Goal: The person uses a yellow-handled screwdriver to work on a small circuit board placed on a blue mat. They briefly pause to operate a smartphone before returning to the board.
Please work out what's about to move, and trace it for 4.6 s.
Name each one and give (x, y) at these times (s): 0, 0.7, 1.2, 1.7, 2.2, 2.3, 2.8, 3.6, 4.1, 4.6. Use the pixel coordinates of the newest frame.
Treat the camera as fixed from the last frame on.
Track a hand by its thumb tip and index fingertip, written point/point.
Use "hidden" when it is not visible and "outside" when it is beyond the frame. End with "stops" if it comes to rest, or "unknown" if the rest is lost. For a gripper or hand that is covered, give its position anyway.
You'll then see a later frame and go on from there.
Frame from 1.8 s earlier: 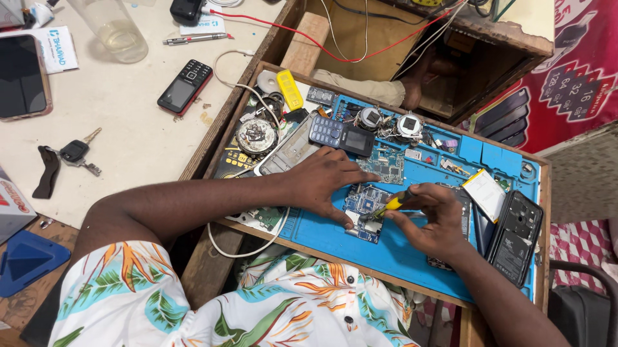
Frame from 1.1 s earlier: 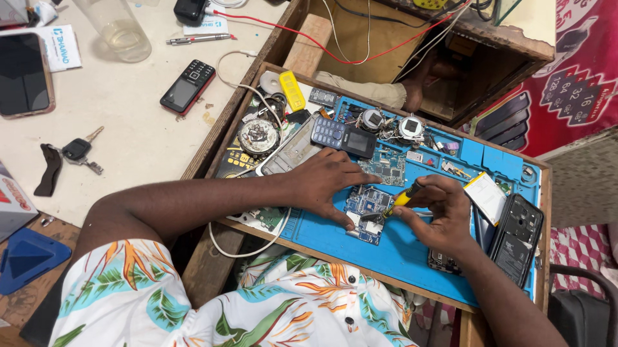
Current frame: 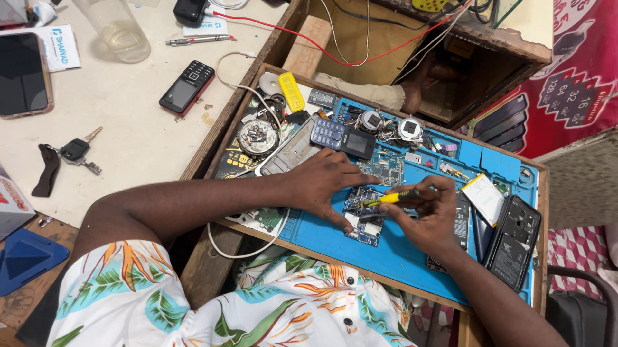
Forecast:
yellow-handled screwdriver: (391, 199) (395, 196) (395, 199) (387, 204) (395, 200) (392, 205) (396, 203) (396, 211) stops
right hand: (389, 207)/(419, 185) (390, 205)/(402, 193) (391, 208)/(402, 199) (386, 212)/(385, 202) (391, 208)/(391, 197) (389, 214)/(387, 204) (398, 212)/(395, 202) (393, 220)/(392, 211) (395, 220)/(396, 213) (400, 225)/(401, 208)

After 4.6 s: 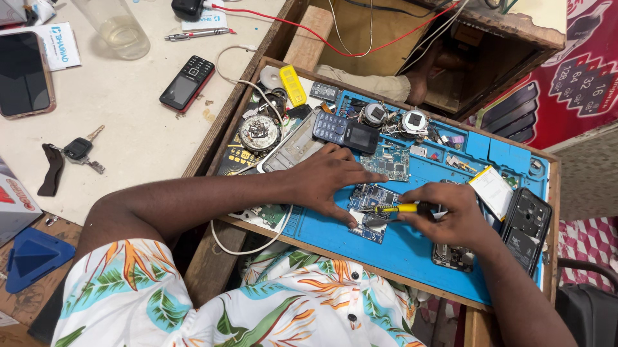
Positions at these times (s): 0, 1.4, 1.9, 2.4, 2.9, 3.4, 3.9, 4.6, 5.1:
yellow-handled screwdriver: (405, 208) (400, 196) (392, 195) (399, 194) (400, 194) (397, 193) (397, 192) (408, 194) (407, 196)
left hand: (349, 233)/(385, 179) (351, 231)/(368, 191) stops
right hand: (404, 220)/(404, 203) (408, 204)/(417, 190) (384, 208)/(402, 188) (394, 206)/(411, 188) (394, 208)/(410, 187) (392, 206)/(411, 181) (390, 208)/(411, 180) (399, 205)/(428, 180) (396, 211)/(421, 183)

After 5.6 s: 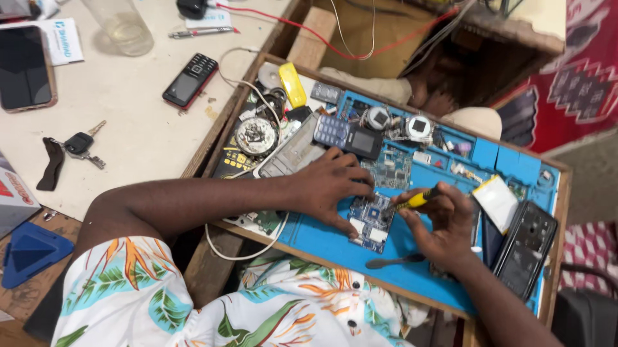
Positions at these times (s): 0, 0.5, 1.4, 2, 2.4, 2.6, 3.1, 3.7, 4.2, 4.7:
yellow-handled screwdriver: (415, 200) (410, 201) (413, 198) (410, 199) (409, 201) (409, 200) (412, 199) (411, 201) (401, 204) (401, 205)
grey and white toothbrush: (421, 257) (419, 278) stops
right hand: (404, 216)/(435, 186) (400, 217)/(426, 183) (403, 214)/(429, 179) (399, 216)/(423, 182) (400, 216)/(424, 183) (400, 216)/(425, 182) (402, 215)/(428, 181) (399, 217)/(427, 186) (388, 222)/(414, 190) (389, 221)/(414, 189)

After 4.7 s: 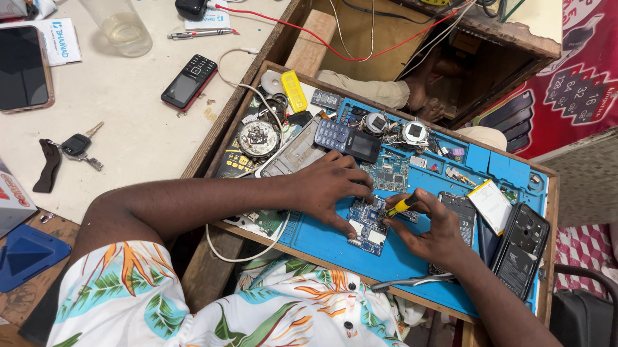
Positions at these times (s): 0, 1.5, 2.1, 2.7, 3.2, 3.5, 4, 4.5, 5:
right hand: (388, 222)/(414, 190) (395, 219)/(416, 184) (396, 217)/(417, 186) stops

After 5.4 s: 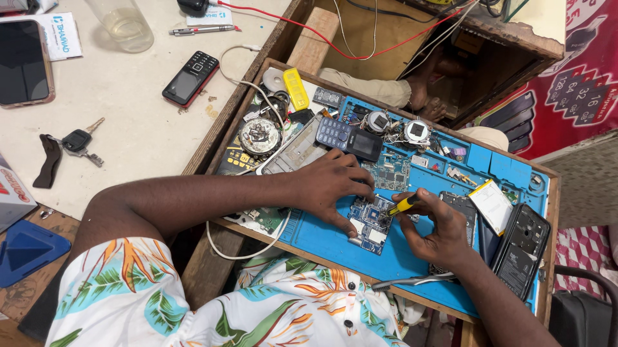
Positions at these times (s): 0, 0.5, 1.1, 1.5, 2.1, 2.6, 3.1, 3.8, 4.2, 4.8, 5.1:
yellow-handled screwdriver: (404, 204) (403, 204) (404, 204) (403, 204) (402, 206) (404, 200) (416, 197) stops
right hand: (400, 216)/(419, 190) (403, 219)/(418, 189) (399, 221)/(418, 191) (396, 221)/(418, 190) (392, 221)/(413, 192) (395, 217)/(420, 182) (404, 211)/(437, 182) (406, 210)/(436, 178) (405, 210)/(434, 179) (405, 209)/(435, 181) (403, 211)/(428, 184)

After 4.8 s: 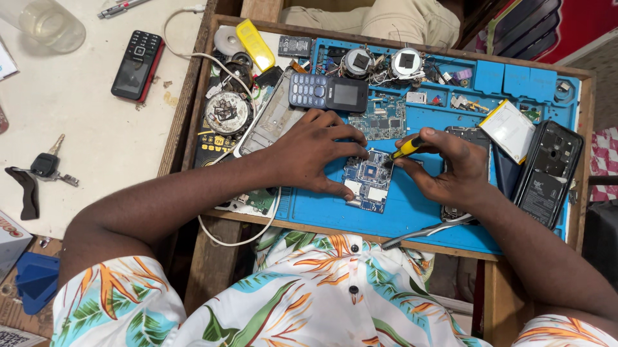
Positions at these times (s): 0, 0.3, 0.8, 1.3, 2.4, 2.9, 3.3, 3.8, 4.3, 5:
yellow-handled screwdriver: (408, 147) (404, 147) (396, 150) (409, 151) (401, 156) (401, 156) (397, 159) (397, 159) (397, 159) (404, 152)
right hand: (398, 164)/(423, 129) (396, 166)/(415, 134) (389, 167)/(404, 139) (402, 168)/(422, 130) (394, 175)/(411, 139) (394, 176)/(411, 131) (389, 186)/(406, 133) (390, 183)/(407, 133) (389, 184)/(407, 138) (395, 179)/(413, 131)

